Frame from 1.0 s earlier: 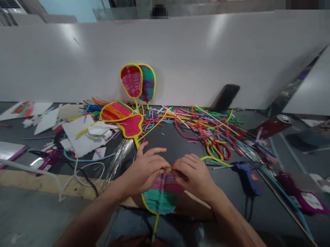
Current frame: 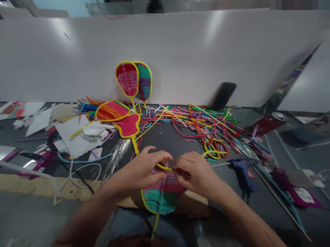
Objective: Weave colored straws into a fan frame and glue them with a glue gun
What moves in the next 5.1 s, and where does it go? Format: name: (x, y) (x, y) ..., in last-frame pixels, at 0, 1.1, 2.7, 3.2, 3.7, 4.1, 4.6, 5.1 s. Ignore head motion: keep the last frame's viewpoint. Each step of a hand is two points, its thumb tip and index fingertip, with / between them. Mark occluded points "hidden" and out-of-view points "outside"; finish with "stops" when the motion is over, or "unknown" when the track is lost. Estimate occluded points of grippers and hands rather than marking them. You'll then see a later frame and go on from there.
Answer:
blue hot glue gun: (242, 170) (242, 170) hidden (206, 170) (206, 171) (206, 172) (207, 173) (234, 159)
long yellow pipe cleaner: (205, 154) (189, 161) (203, 161) (170, 168) (170, 169) (170, 169) (170, 169) (194, 180)
left hand: (164, 174)/(172, 164) (163, 161)/(168, 164) (163, 168)/(168, 165) (163, 171)/(170, 161) (162, 172)/(171, 162) (163, 172)/(172, 161) (162, 171)/(171, 160) (156, 170)/(165, 159)
right hand: (179, 170)/(176, 175) (195, 161)/(189, 155) unknown

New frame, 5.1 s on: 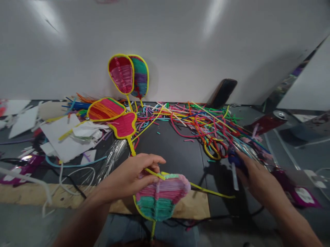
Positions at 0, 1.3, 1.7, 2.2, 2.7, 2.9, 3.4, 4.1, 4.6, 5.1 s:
blue hot glue gun: (236, 161) (235, 169) stops
long yellow pipe cleaner: (196, 187) (180, 179) (180, 179) (178, 179) (176, 177) (174, 177) (232, 182) (231, 179) (214, 163) (206, 163)
left hand: (155, 176)/(164, 164) (160, 179)/(169, 170) (162, 180)/(169, 179) (162, 182)/(165, 180) (162, 177)/(164, 183) (162, 175)/(164, 179) (162, 174)/(165, 177) (162, 174)/(164, 174) (160, 172)/(164, 171) (159, 172)/(164, 172)
right hand: (236, 167)/(234, 154) (190, 182)/(185, 182) (188, 182)/(185, 185) (187, 182)/(185, 184) (185, 178)/(180, 177) (182, 180)/(176, 176) (183, 177)/(173, 174) (181, 174)/(170, 173) (176, 173)/(170, 173) (172, 174)/(168, 177)

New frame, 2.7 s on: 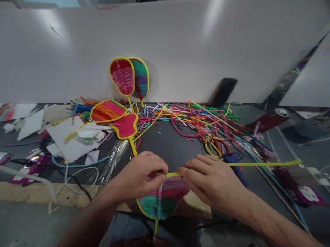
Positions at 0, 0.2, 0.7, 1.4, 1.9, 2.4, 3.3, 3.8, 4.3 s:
long yellow pipe cleaner: (176, 175) (174, 175) (231, 178) (231, 176) (213, 161) (206, 161) stops
left hand: (163, 175)/(165, 180) (162, 174)/(165, 177) (162, 172)/(165, 175) (163, 172)/(165, 172) (160, 170)/(164, 170) (160, 170)/(164, 171) (163, 163)/(167, 156) (163, 168)/(168, 157) (167, 169)/(168, 158)
right hand: (185, 176)/(180, 174) (182, 177)/(176, 174) (183, 175)/(173, 172) (181, 172)/(170, 171) (176, 171)/(170, 171) (173, 173)/(168, 175) (170, 168)/(166, 169) stops

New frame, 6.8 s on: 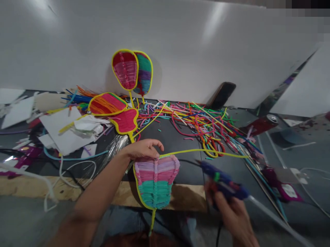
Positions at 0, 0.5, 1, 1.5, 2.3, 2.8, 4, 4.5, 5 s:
blue hot glue gun: hidden (190, 178) (190, 176) (190, 177) (190, 176) (195, 176) (224, 171) stops
long yellow pipe cleaner: (199, 150) (197, 151) (197, 151) (197, 152) (194, 148) (193, 149) (174, 152) (175, 155) (175, 156)

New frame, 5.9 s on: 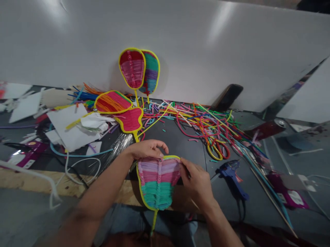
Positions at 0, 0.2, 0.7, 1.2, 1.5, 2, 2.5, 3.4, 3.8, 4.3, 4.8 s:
long yellow pipe cleaner: (179, 159) (179, 159) (179, 159) (210, 180) (210, 180) (212, 183) (217, 186) (184, 163) (181, 163) (192, 166) (193, 162)
left hand: (166, 158)/(167, 154) (168, 156)/(167, 154) (167, 159)/(165, 157) (167, 159)/(165, 158) (166, 160)/(167, 157) (163, 163)/(166, 162) (166, 165)/(169, 162) (168, 161)/(171, 152) (167, 160)/(168, 153) (165, 157)/(165, 150) (165, 157)/(165, 150)
right hand: (182, 164)/(178, 160) (182, 165)/(178, 160) (182, 166)/(178, 160) (178, 163)/(169, 157) (180, 163)/(170, 158) (183, 164)/(173, 159) (185, 165)/(175, 160) (185, 165)/(178, 153) (187, 170)/(180, 165) (194, 161)/(196, 160) (198, 156)/(193, 147)

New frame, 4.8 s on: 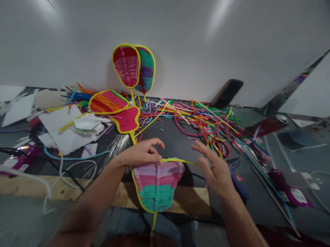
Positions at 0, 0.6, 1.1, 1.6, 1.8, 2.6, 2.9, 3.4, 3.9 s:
long yellow pipe cleaner: (191, 163) (173, 164) (174, 165) (174, 164) (174, 165) (174, 166) (172, 166) stops
left hand: (162, 159)/(162, 151) (160, 172)/(164, 158) (160, 169)/(164, 163) (161, 169)/(164, 169) (162, 169)/(165, 169) (162, 170)/(165, 171) (161, 169)/(163, 169) (162, 168)/(166, 163) (162, 167)/(165, 168)
right hand: (196, 157)/(191, 147) (176, 162)/(173, 163) (180, 164)/(174, 166) (181, 162)/(174, 163) (182, 163)/(173, 164) (186, 164)/(173, 167) (180, 168)/(173, 167) (179, 165)/(172, 154) (178, 165)/(172, 152)

